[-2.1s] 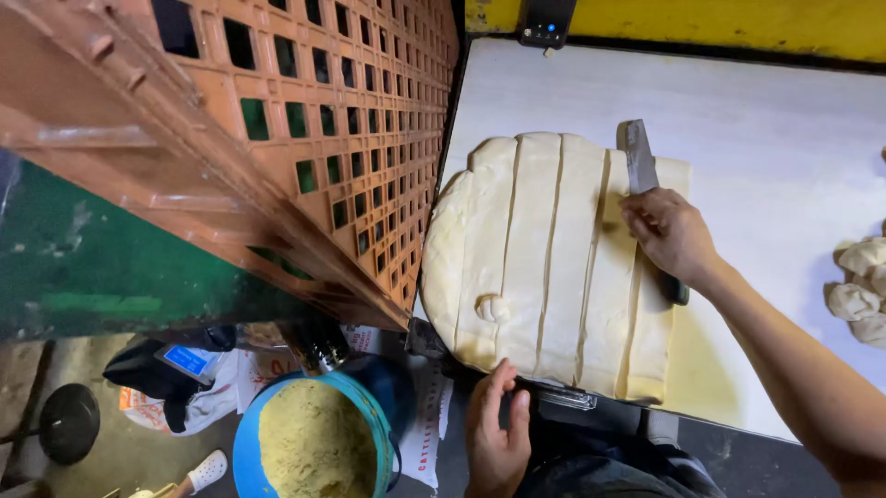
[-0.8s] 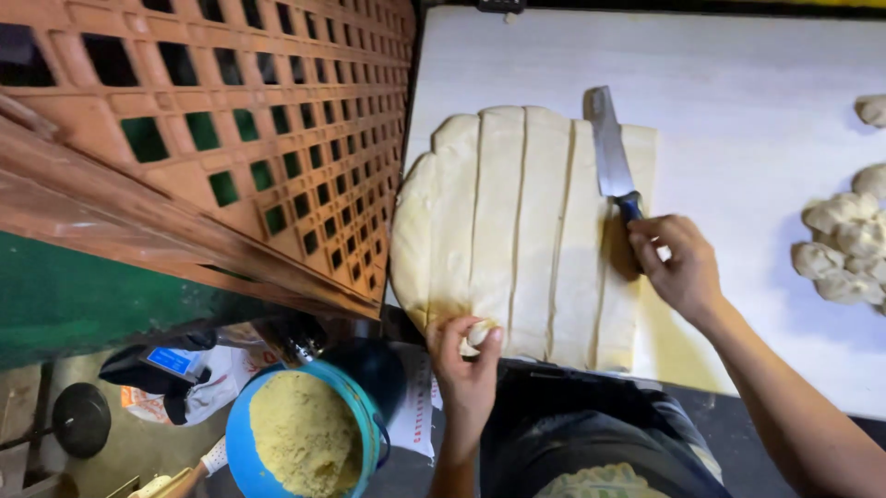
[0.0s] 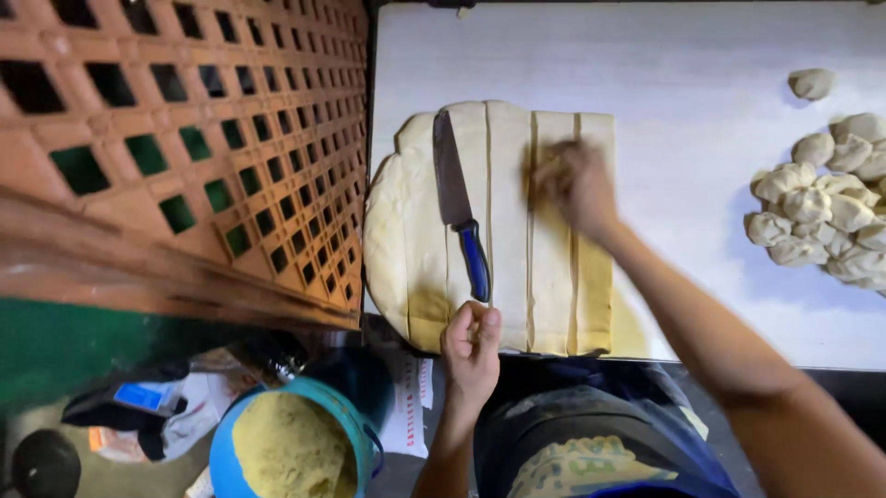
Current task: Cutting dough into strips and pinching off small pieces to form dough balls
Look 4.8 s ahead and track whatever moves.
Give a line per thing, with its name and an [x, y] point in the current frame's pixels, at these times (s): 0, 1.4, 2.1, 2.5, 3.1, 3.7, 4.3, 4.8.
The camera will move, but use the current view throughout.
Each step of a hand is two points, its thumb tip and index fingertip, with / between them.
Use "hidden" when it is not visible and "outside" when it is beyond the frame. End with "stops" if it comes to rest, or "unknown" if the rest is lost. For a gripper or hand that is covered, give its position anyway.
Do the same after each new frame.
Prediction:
long dough strip: [595, 249] [828, 396] [723, 331] [784, 331] [738, 330] [800, 317] [650, 310] [634, 315]
left hand: [493, 314]/[492, 332] [737, 377]/[701, 306] [720, 326]/[670, 306] [693, 315]/[684, 280] [685, 318]/[663, 298] [779, 283]/[740, 287] [751, 306]/[711, 295] [724, 327]/[709, 288]
right hand: [556, 180]/[543, 171] [759, 470]/[714, 384] [690, 338]/[707, 312] [689, 330]/[688, 293] [688, 332]/[703, 295] [780, 329]/[792, 295] [711, 310]/[732, 290] [730, 344]/[722, 305]

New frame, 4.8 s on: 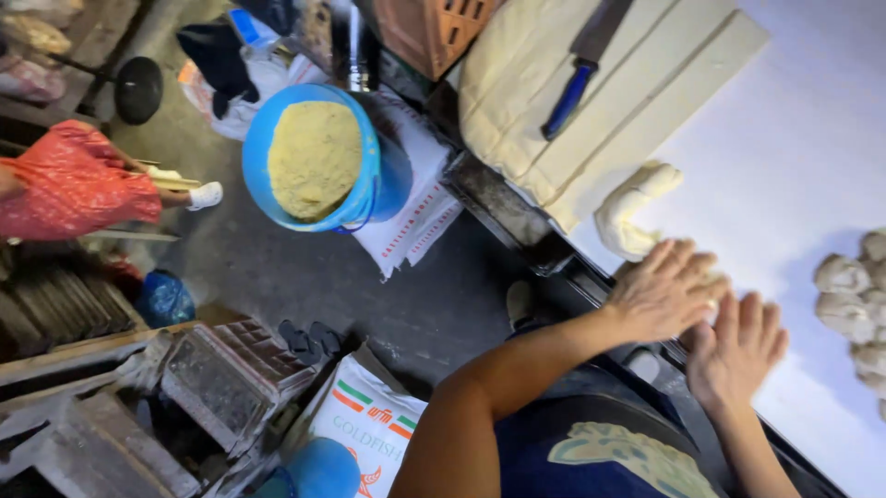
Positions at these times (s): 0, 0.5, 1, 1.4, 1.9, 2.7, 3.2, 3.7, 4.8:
long dough strip: [644, 246] [641, 241] [645, 254] [644, 265] [624, 247] [655, 248] [616, 233] [608, 240] [608, 224]
left hand: [709, 311]/[729, 275] [717, 302]/[721, 269] [705, 308]/[716, 277] [728, 334]/[737, 305] [718, 327]/[747, 278] [746, 329]/[773, 260] [689, 295]/[697, 269] [722, 308]/[708, 292] [699, 259]/[694, 262]
right hand: [702, 322]/[726, 294] [717, 319]/[728, 289] [719, 333]/[773, 315] [753, 337]/[781, 317] [751, 294]/[738, 301] outside [719, 304]/[744, 272] [737, 277]/[734, 287] [723, 277]/[712, 284]

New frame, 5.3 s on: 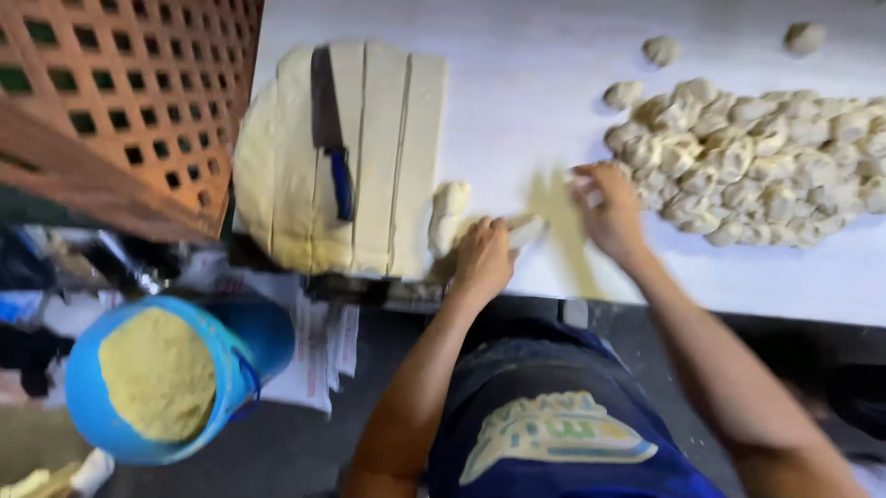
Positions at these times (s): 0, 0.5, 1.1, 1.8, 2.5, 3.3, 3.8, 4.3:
long dough strip: [454, 238] [442, 237] [471, 252] [510, 239] [499, 245] [480, 242] [510, 228] [491, 238]
left hand: [517, 252]/[505, 234] [517, 231]/[522, 234] [463, 209]/[450, 191] [571, 264]/[561, 236] [580, 240]/[578, 235] [544, 248]/[543, 223] [542, 246]/[536, 212] [560, 237]/[549, 228]
right hand: [576, 189]/[578, 172] [521, 231]/[529, 237] [475, 282]/[472, 237] [594, 257]/[597, 228] [589, 224]/[585, 234] [546, 211]/[547, 222] [700, 110]/[714, 100] [552, 205]/[557, 217]

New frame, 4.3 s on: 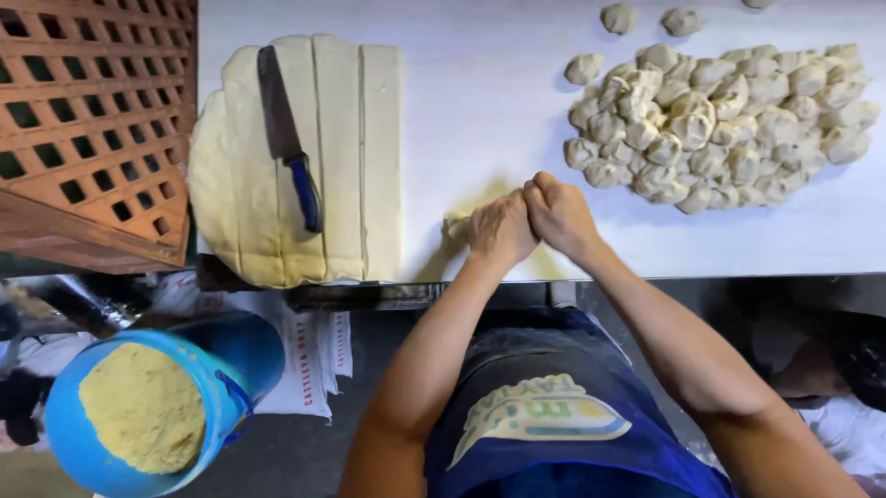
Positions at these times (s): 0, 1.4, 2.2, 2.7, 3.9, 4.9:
long dough strip: [468, 225] [481, 209] [510, 211] [479, 191] [458, 154] [485, 224]
small dough ball: hidden hidden hidden [561, 173] [562, 130] hidden
left hand: [537, 216]/[524, 208] [543, 250]/[525, 195] [532, 232]/[521, 211] [509, 209]/[474, 181] [460, 149]/[460, 171] [511, 213]/[485, 224]
right hand: [525, 185]/[531, 196] [621, 126]/[642, 104] [523, 197]/[526, 203] [578, 181]/[592, 168] [473, 309]/[464, 325] [436, 115]/[427, 97]

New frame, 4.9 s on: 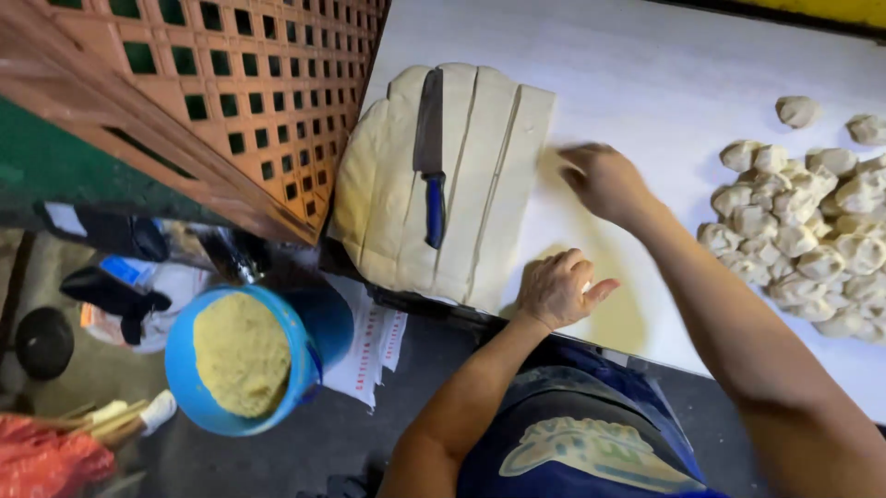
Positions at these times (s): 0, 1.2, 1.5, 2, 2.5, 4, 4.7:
long dough strip: [512, 199] [524, 268] [538, 327] [655, 316] [608, 301] [634, 311] [573, 299]
left hand: [616, 285]/[582, 286] [596, 290]/[600, 271] [466, 226]/[487, 235] [587, 310]/[583, 268] [575, 282]/[568, 274] [649, 288]/[610, 297] [632, 335]/[631, 306]
right hand: [564, 170]/[559, 151] [486, 305]/[486, 278] [598, 436]/[570, 370] [574, 331]/[597, 276] [572, 319]/[594, 267] [667, 323]/[661, 299] [630, 347]/[642, 304]

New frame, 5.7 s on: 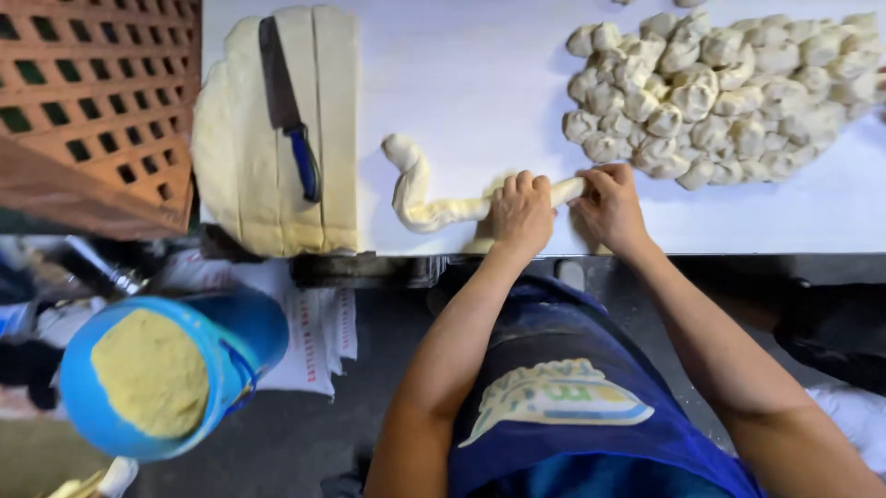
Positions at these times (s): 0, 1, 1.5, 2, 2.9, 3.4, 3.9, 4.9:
long dough strip: [464, 210] [441, 210] [427, 208] [426, 215] [424, 213] [408, 202] [425, 197] [467, 203]
small dough ball: hidden hidden hidden [671, 138] [548, 54] stops
small dough ball: hidden hidden hidden hidden [547, 110] [541, 83] stops
left hand: [555, 216]/[541, 189] [553, 161]/[525, 149] [524, 217]/[511, 168] [537, 219]/[521, 148] [507, 216]/[496, 159] [502, 199]/[488, 182] [475, 199]/[427, 166] [528, 213]/[528, 192]
right hand: [571, 202]/[581, 171] [566, 307]/[563, 277] [514, 170]/[517, 182] [642, 125]/[656, 127] [547, 112]/[566, 114] [480, 160]/[491, 170] [505, 201]/[496, 152] [544, 177]/[537, 175]

